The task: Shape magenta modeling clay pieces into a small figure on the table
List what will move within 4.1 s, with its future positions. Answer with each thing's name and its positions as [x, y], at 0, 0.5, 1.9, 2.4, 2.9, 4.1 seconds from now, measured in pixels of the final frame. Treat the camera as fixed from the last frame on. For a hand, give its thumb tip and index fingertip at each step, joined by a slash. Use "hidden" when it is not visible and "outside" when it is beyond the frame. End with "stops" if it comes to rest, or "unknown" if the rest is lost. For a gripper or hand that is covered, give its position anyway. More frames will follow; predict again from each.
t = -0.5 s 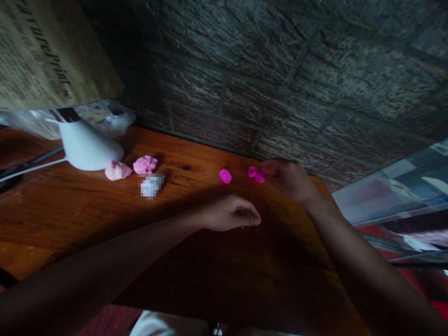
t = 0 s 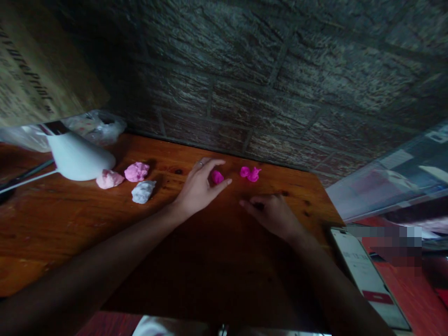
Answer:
left hand: [229, 181]/[226, 166] [239, 179]/[242, 156] [243, 180]/[250, 172] [242, 180]/[250, 172] [243, 180]/[249, 174] [242, 179]/[248, 176]
right hand: [241, 202]/[254, 218] [253, 204]/[251, 209] [246, 177]/[241, 175] [245, 179]/[240, 174] [247, 180]/[244, 176] [251, 182]/[245, 173]

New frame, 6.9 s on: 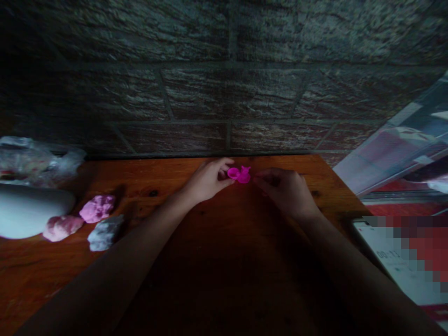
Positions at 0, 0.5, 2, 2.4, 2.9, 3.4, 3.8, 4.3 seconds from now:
magenta clay lump: hidden hidden [216, 226] [223, 212] [221, 214] [224, 209] [222, 217] [204, 200]
left hand: [234, 181]/[237, 166] [234, 181]/[237, 173] [225, 204]/[221, 222] [229, 213]/[227, 218] [231, 213]/[223, 225] [229, 215]/[227, 211] [229, 222]/[227, 223] [216, 199]/[217, 195]
right hand: [255, 179]/[253, 179] [255, 180]/[252, 180] [227, 218]/[216, 211] [225, 225]/[214, 213] [228, 221]/[214, 218] [229, 219]/[217, 213] [236, 216]/[226, 212] [233, 215]/[224, 213]

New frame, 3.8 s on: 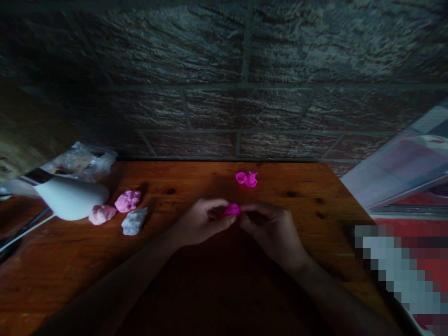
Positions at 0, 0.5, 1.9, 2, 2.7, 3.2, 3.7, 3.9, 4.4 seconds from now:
magenta clay lump: [232, 211] [217, 198] [160, 190] stops
tiny magenta clay piece: hidden [241, 212] [240, 212] [239, 219] [237, 217] [227, 214] [230, 208] [231, 214] [235, 211]
left hand: [236, 219]/[234, 220] [225, 199]/[227, 195] [237, 218]/[242, 209] [240, 225]/[245, 215] [237, 221]/[245, 216] [235, 218]/[229, 217] [232, 211]/[239, 213] [238, 220]/[234, 219] [237, 210]/[245, 205]
right hand: [242, 214]/[234, 211] [240, 213]/[232, 211] [235, 215]/[233, 218] [234, 219]/[232, 221] [241, 215]/[233, 215] [236, 216]/[229, 220] [235, 213]/[231, 209] [237, 216]/[235, 200] [235, 219]/[234, 202]

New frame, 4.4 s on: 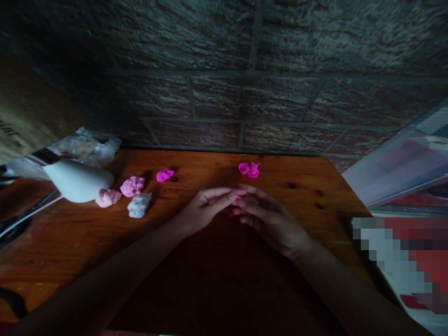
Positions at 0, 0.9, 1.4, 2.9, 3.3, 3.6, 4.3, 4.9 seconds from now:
left hand: [240, 195]/[247, 192] [236, 193]/[237, 199] [238, 203]/[242, 202] [236, 200]/[238, 200] [236, 201]/[238, 198] [235, 201]/[238, 200] [174, 167]/[178, 167] [176, 177]/[179, 179]
right hand: [239, 203]/[237, 189] [238, 201]/[236, 191] [239, 201]/[235, 196] [237, 201]/[232, 201] [238, 198]/[233, 202] [238, 199]/[233, 203] [248, 194]/[244, 191] [244, 199]/[241, 190]

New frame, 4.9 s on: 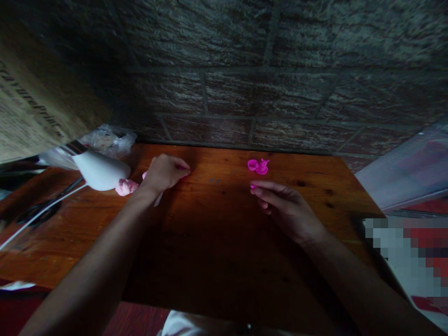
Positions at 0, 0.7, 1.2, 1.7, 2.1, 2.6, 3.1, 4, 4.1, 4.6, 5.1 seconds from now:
magenta clay lump: hidden [204, 172] [204, 175] [204, 175] [204, 175] [204, 175] [205, 176] [207, 176] [208, 176] [202, 175] [219, 188]
left hand: [188, 170]/[190, 172] [222, 167]/[225, 164] [248, 191]/[251, 187] [248, 189]/[250, 181] [250, 192]/[252, 191] [250, 200]/[245, 208] [230, 178]/[228, 182] [217, 176]/[216, 166] [217, 177]/[216, 167] [206, 174]/[209, 177] [224, 182]/[225, 186]
right hand: [255, 192]/[252, 184] [250, 194]/[245, 190] [250, 190]/[246, 188] [250, 190]/[248, 188] [252, 189]/[248, 189] [257, 187]/[253, 189] [253, 192]/[251, 187] [256, 189]/[251, 181] [258, 187]/[253, 179] [254, 190]/[250, 189] [249, 195]/[247, 191]

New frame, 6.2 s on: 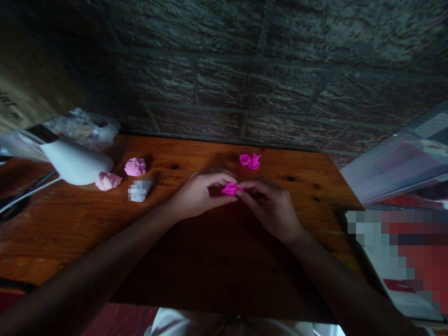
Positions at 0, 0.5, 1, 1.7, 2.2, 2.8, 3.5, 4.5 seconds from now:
magenta clay lump: [230, 189] [231, 190] [228, 189] [203, 171] [202, 170] [200, 170] hidden hidden
tiny magenta clay piece: [239, 189] [243, 187] [246, 184] [251, 186] [241, 189] [237, 198] stops
left hand: [236, 198]/[238, 188] [236, 195]/[239, 188] [235, 193]/[238, 188] [207, 174]/[209, 160] [220, 171]/[224, 162] [214, 168]/[213, 152] [216, 168]/[219, 161] [220, 171]/[225, 166]
right hand: [237, 193]/[233, 189] [241, 190]/[236, 192] [244, 184]/[242, 186] [251, 180]/[249, 186] [244, 190]/[239, 182] [236, 200]/[235, 197] [236, 199]/[234, 190] [235, 199]/[230, 196]

